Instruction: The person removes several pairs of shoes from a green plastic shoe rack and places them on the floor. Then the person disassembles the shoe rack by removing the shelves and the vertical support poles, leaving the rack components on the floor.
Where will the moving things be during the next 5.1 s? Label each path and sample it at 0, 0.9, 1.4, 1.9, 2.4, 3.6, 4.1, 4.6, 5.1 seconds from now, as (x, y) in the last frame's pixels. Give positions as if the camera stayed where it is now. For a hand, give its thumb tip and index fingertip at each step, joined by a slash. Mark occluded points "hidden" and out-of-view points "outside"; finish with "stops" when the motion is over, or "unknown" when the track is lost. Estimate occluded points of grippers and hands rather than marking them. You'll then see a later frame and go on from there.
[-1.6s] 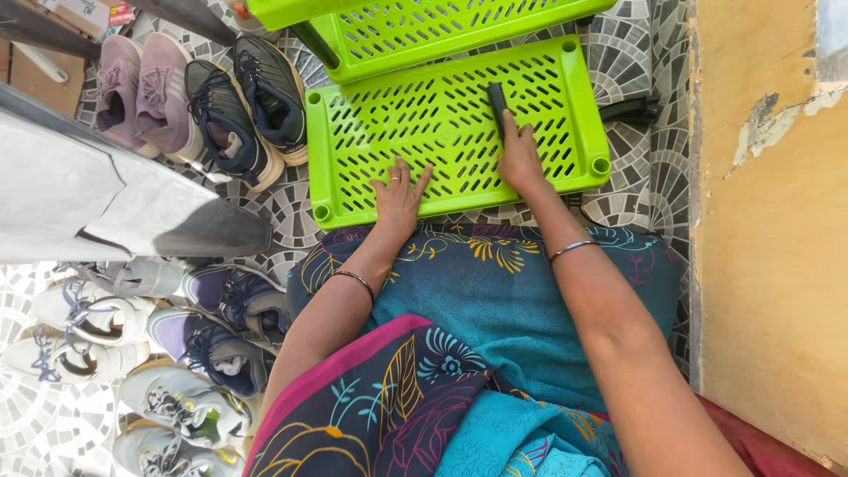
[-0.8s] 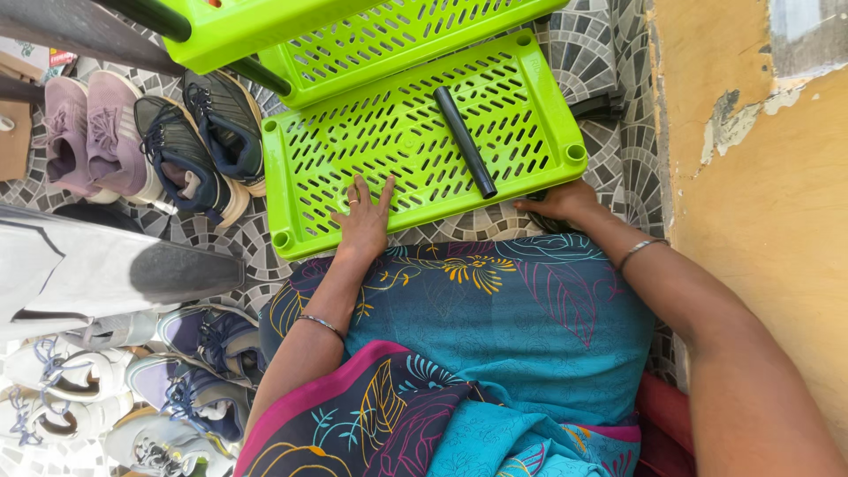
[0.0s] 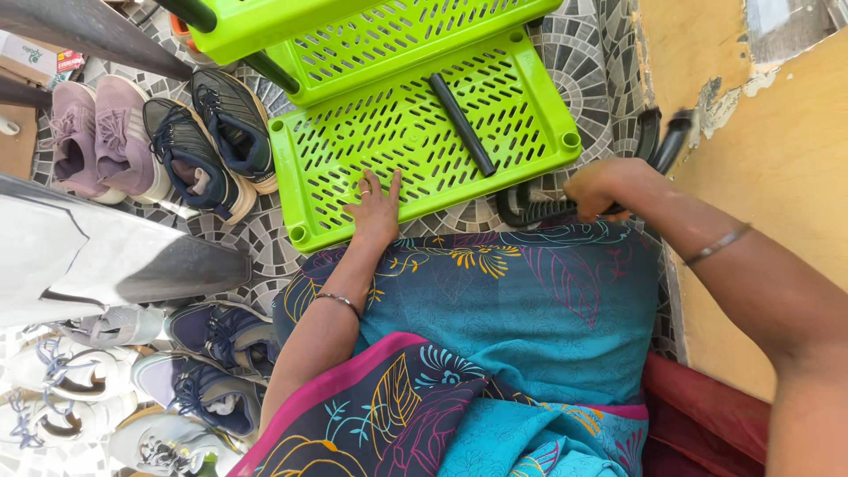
green plastic shelf tray: (421, 140) (421, 140) (421, 140) (455, 150) (440, 186) stops
pair of curved black handles: (596, 205) (430, 192) (417, 216) (439, 256) stops
left hand: (386, 219)/(396, 171) (383, 211)/(372, 175) (392, 213)/(376, 187) (364, 180)/(312, 151) (357, 152)/(332, 127) outside outside stops
right hand: (595, 219)/(595, 207) (448, 199)/(446, 193) (501, 156)/(508, 133) (579, 178)/(594, 131) (572, 106)/(604, 75) outside outside outside outside

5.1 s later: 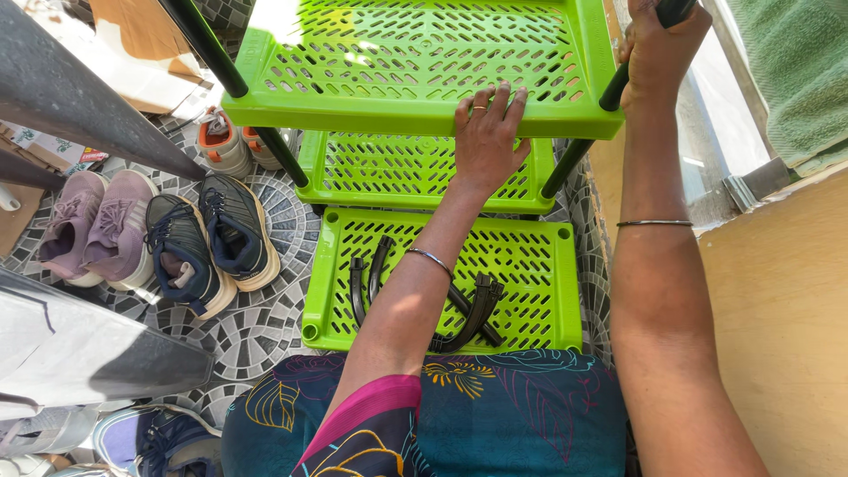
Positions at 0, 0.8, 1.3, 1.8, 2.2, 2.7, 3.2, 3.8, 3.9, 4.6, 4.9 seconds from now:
straight black pole: (649, 42) (649, 46) (647, 53) (644, 50) (644, 54) (647, 50) (651, 50) (657, 57) (662, 54) (543, 151) (481, 227)
left hand: (522, 138)/(522, 88) (520, 140)/(522, 90) (517, 144)/(520, 93) (514, 141)/(520, 92) (513, 143)/(520, 93) (512, 140)/(521, 93) (514, 141)/(525, 94) (517, 142)/(529, 95) (517, 141)/(529, 94) (532, 194)/(521, 141) (470, 281)/(461, 245)
right hand: outside/(643, 15) (628, 5)/(639, 24) (625, 28)/(638, 45) (625, 9)/(636, 35) (622, 31)/(629, 41) (625, 37)/(638, 51) (633, 40)/(641, 51) (648, 11)/(655, 26) (652, 7)/(662, 28) (552, 135)/(534, 144) (477, 246)/(476, 234)

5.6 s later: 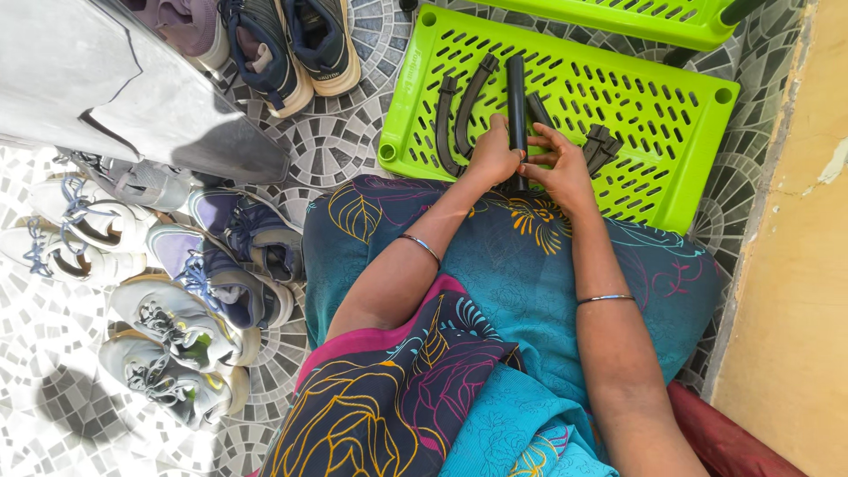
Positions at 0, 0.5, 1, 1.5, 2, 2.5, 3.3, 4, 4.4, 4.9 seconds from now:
straight black pole: (518, 119) (511, 123) (501, 131) (491, 138) (489, 168) stops
left hand: (521, 152)/(502, 122) (517, 160)/(507, 138) (491, 123)/(449, 74) (469, 139)/(451, 95) (458, 36)/outside outside outside outside outside outside
right hand: (520, 171)/(535, 125) (520, 173)/(525, 135) (530, 171)/(522, 137) (521, 171)/(522, 148) (577, 112)/(597, 87) outside outside outside outside outside

